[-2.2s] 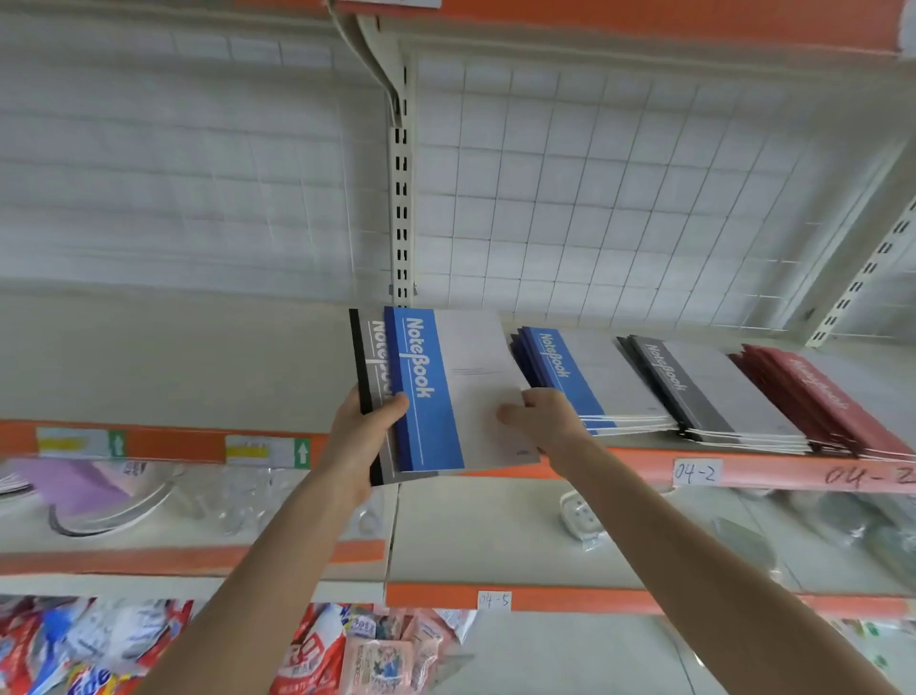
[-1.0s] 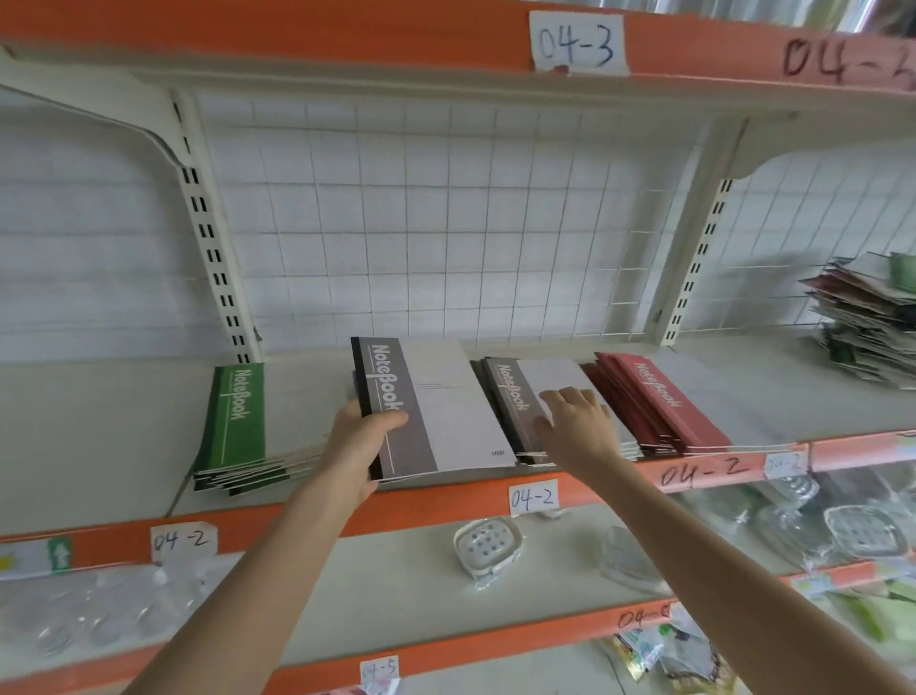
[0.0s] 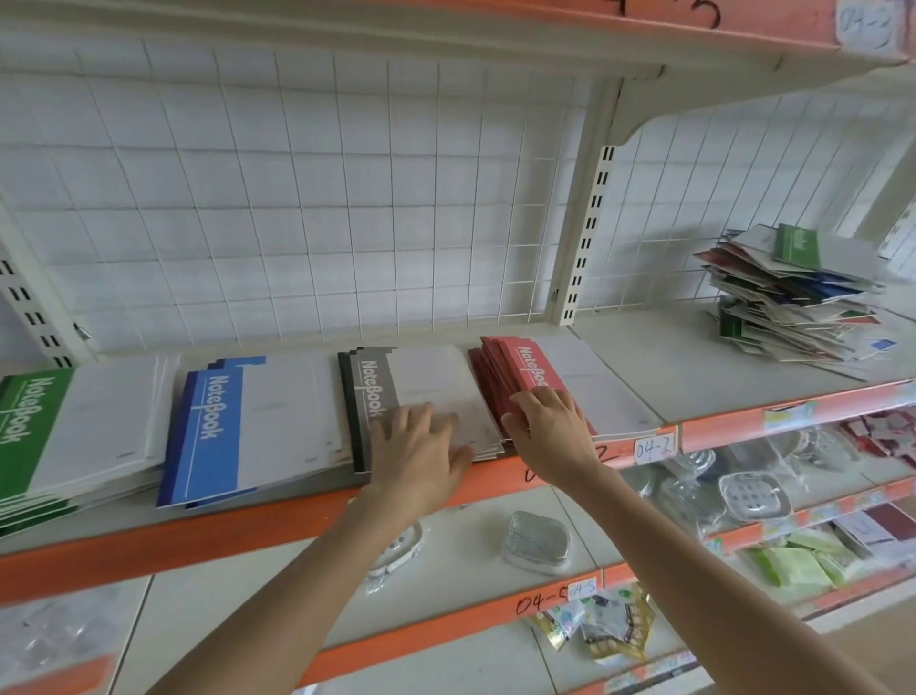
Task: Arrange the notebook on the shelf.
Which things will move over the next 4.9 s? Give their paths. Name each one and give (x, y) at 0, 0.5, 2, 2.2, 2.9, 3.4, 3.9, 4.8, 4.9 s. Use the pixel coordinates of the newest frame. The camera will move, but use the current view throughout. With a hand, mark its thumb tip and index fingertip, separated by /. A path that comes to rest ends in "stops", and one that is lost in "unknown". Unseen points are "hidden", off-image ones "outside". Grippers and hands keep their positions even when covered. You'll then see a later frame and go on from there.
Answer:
green and white notebook: (826, 252) (826, 252) (826, 252) (819, 252) (810, 270) (800, 318) (774, 297) (750, 294) (744, 298)
green and white notebook: hidden (752, 248) (752, 248) (752, 248) (752, 248) (752, 248) (769, 255) (764, 229) (773, 214)
left hand: (468, 441)/(453, 415) (522, 401)/(509, 374) (837, 294)/(805, 295) (831, 265)/(795, 268) (786, 266)/(817, 284) (815, 330)/(821, 323) (796, 305)/(788, 297) (769, 297)/(763, 288) (763, 299)/(756, 291)
right hand: (510, 410)/(512, 402) (565, 392)/(571, 373) (878, 277)/(869, 267) (835, 272)/(826, 266) (884, 297)/(871, 293) (888, 275)/(864, 273) (836, 285)/(833, 275) (911, 247)/(890, 243) outside/(907, 231)

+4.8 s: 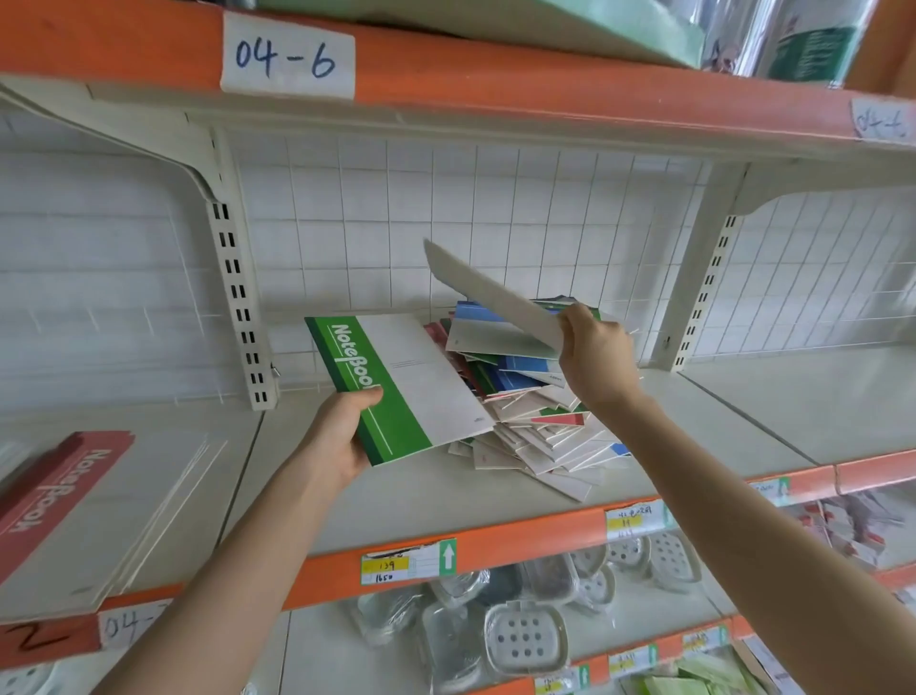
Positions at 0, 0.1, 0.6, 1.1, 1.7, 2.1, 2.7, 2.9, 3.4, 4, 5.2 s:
green and white notebook: (401, 384) (394, 389) (308, 423) (282, 397) hidden hidden hidden hidden hidden hidden hidden
green and white notebook: (495, 297) (481, 280) (386, 403) (368, 410) (369, 423) (308, 422) (358, 477) (359, 480) (347, 483) hidden hidden
blue and white notebook: (494, 331) (494, 331) (494, 331) (513, 334) (459, 325) (353, 419) (357, 401) (363, 398) (355, 396) (290, 411) hidden
green and white notebook: hidden hidden (474, 322) (474, 322) (474, 322) (474, 322) (474, 322) (479, 315) (500, 318) (301, 397) outside
left hand: (387, 392)/(393, 379) (383, 394)/(387, 382) (344, 403)/(362, 404) (345, 417)/(349, 408) (335, 415)/(350, 418) (318, 405)/(340, 416) (340, 402)/(342, 403) (347, 401)/(348, 404) (343, 402)/(344, 406) (308, 396)/(323, 407) outside
right hand: (578, 328)/(564, 322) (567, 316)/(554, 309) (485, 394)/(468, 413) (460, 344)/(473, 330) (445, 332)/(460, 342) (426, 415)/(421, 429) (484, 351)/(501, 339) (477, 349)/(507, 340) (510, 331)/(509, 328) (444, 381)/(424, 393) outside

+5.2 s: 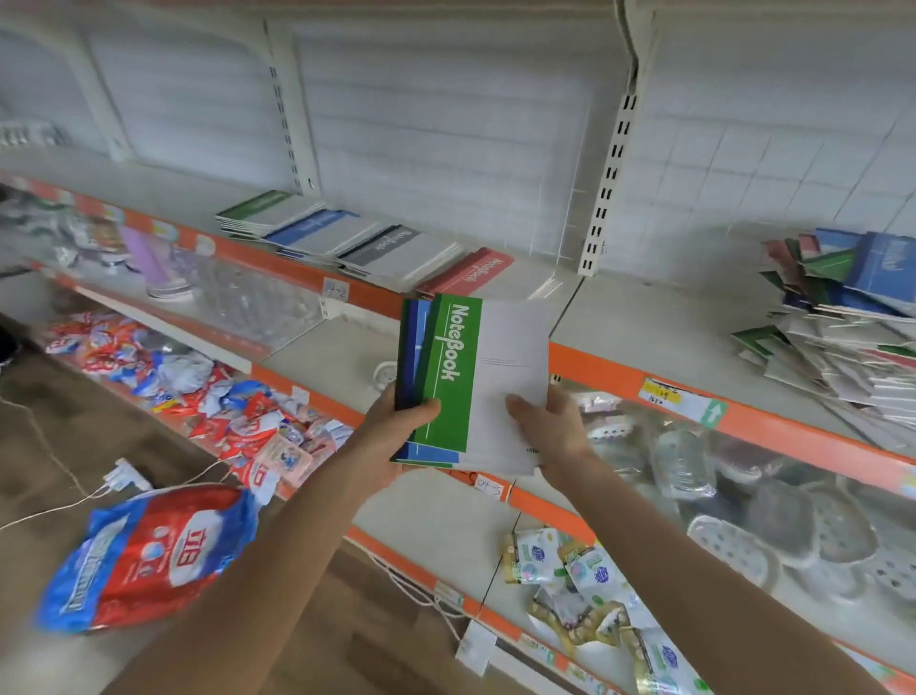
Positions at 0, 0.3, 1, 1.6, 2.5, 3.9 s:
blue and white notebook: (417, 373) (305, 351) (143, 313) (203, 222) (199, 139) (238, 173)
green and white notebook: (484, 380) (369, 356) (159, 254) (214, 177) (204, 171) (149, 141)
left hand: (440, 404)/(437, 381) (361, 411)/(325, 371) (183, 305)/(189, 282) (229, 234)/(229, 211) (244, 201)/(249, 191) (246, 178)/(256, 184)
right hand: (509, 399)/(512, 384) (420, 375)/(421, 359) (265, 286)/(260, 284) (305, 213)/(295, 209) (331, 203)/(321, 195) (350, 229)/(370, 221)

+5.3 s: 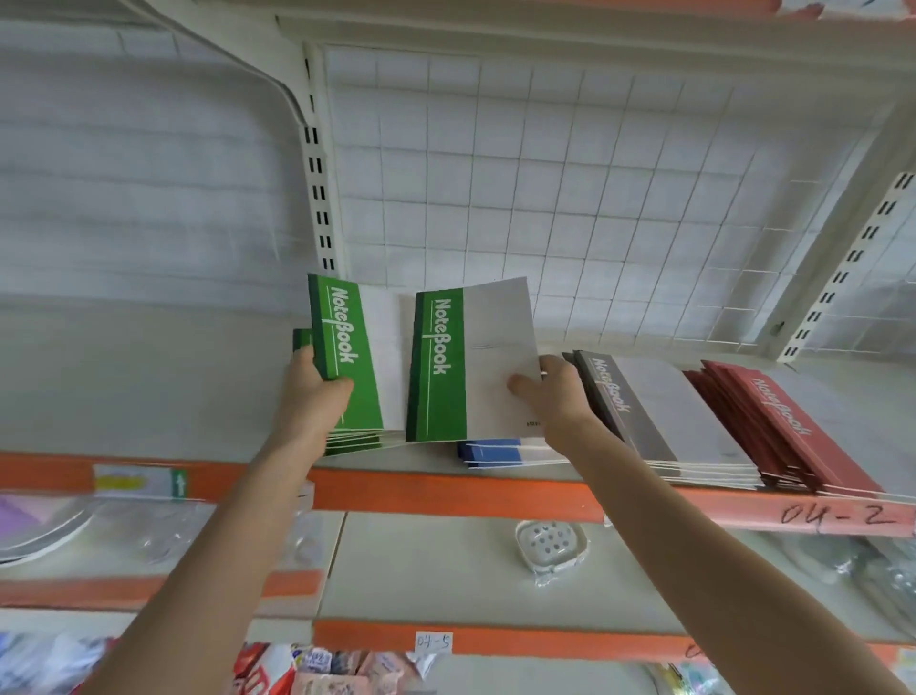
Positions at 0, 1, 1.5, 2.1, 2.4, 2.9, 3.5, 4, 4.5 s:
green and white notebook: (475, 361) (367, 383) (367, 383) hidden hidden hidden hidden hidden hidden
blue and white notebook: hidden hidden outside outside outside outside outside (913, 321) (853, 356)
left hand: (344, 383)/(348, 358) (331, 408)/(301, 372) (522, 407)/(505, 370) outside/(909, 445) outside outside outside outside outside
right hand: (512, 378)/(513, 369) (414, 383)/(421, 366) (588, 410)/(597, 390) outside outside outside outside outside outside

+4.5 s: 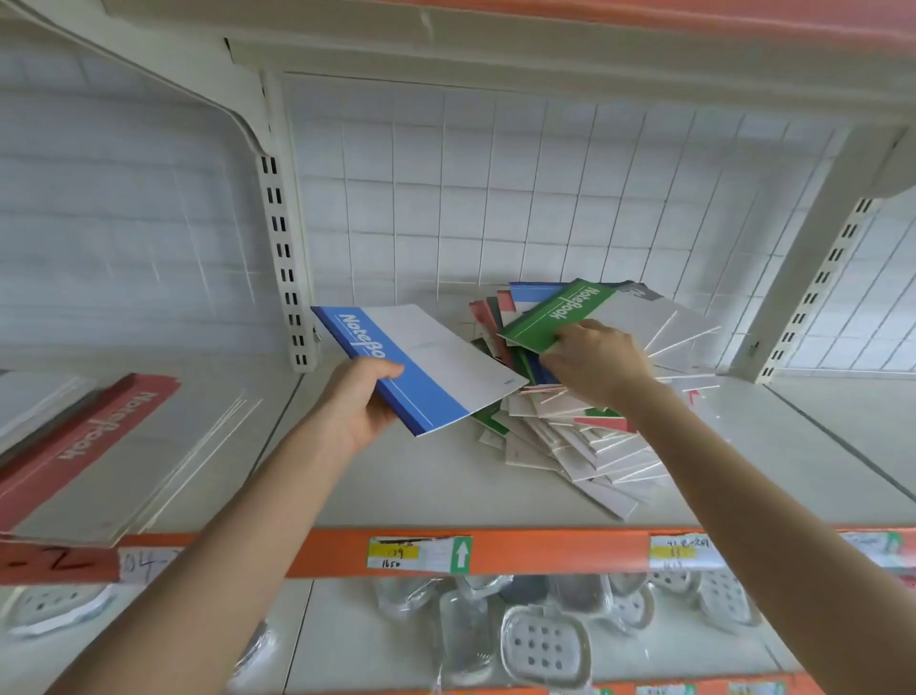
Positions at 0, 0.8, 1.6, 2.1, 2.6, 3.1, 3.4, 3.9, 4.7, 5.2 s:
blue and white notebook: (418, 364) (356, 351) (361, 321) hidden hidden hidden hidden hidden hidden hidden
green and white notebook: (587, 318) (436, 388) (448, 393) (426, 434) (398, 439) (392, 435) (401, 438) (397, 446) (391, 453) (366, 456)
gray and white notebook: (673, 318) (673, 318) (595, 318) (435, 395) (409, 378) (407, 365) (435, 374) (362, 447) (355, 447) hidden
blue and white notebook: (535, 295) (535, 295) (535, 295) (535, 295) (600, 312) (589, 309) (528, 318) (428, 377) (419, 379) (370, 399)
green and white notebook: hidden hidden hidden (653, 343) (653, 343) (653, 343) (653, 343) (653, 343) (616, 325) (434, 367)
left hand: (404, 370)/(404, 352) (413, 378)/(429, 379) (408, 370)/(423, 374) (398, 372)/(415, 372) (366, 373)/(380, 375) (364, 372)/(373, 362) (377, 359)/(399, 365) (385, 380)/(395, 378) (377, 380)/(383, 377) (345, 371)/(371, 380)
right hand: (548, 346)/(563, 354) (484, 416)/(479, 420) (594, 341)/(582, 336) (486, 400)/(476, 406) (521, 318)/(541, 315) (548, 322)/(548, 315) (534, 348)/(528, 343) (512, 371)/(497, 385) (564, 324)/(552, 312) (501, 361)/(467, 364)

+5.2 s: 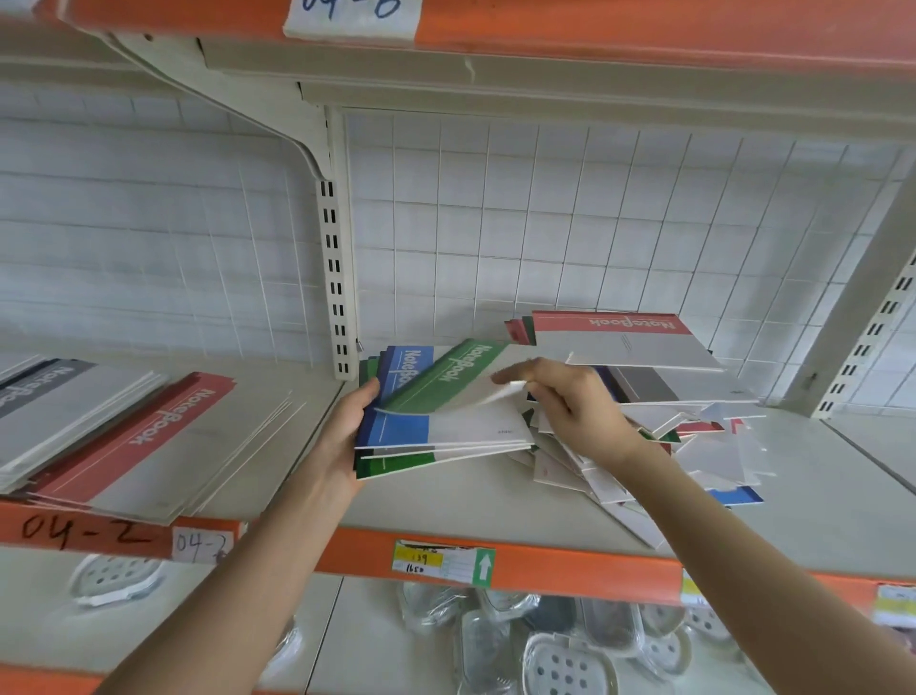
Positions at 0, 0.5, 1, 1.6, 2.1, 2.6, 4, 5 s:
green and white notebook: (398, 463) (316, 493) (31, 565) outside outside outside outside outside
blue and white notebook: (405, 408) (246, 394) outside outside outside outside outside outside
green and white notebook: (465, 377) (351, 394) (69, 429) outside outside outside outside outside
left hand: (383, 379)/(406, 388) (298, 410)/(309, 409) (4, 463)/(47, 469) outside outside outside outside outside
right hand: (531, 376)/(498, 378) (412, 395)/(406, 408) (160, 446)/(172, 430) outside outside outside outside outside

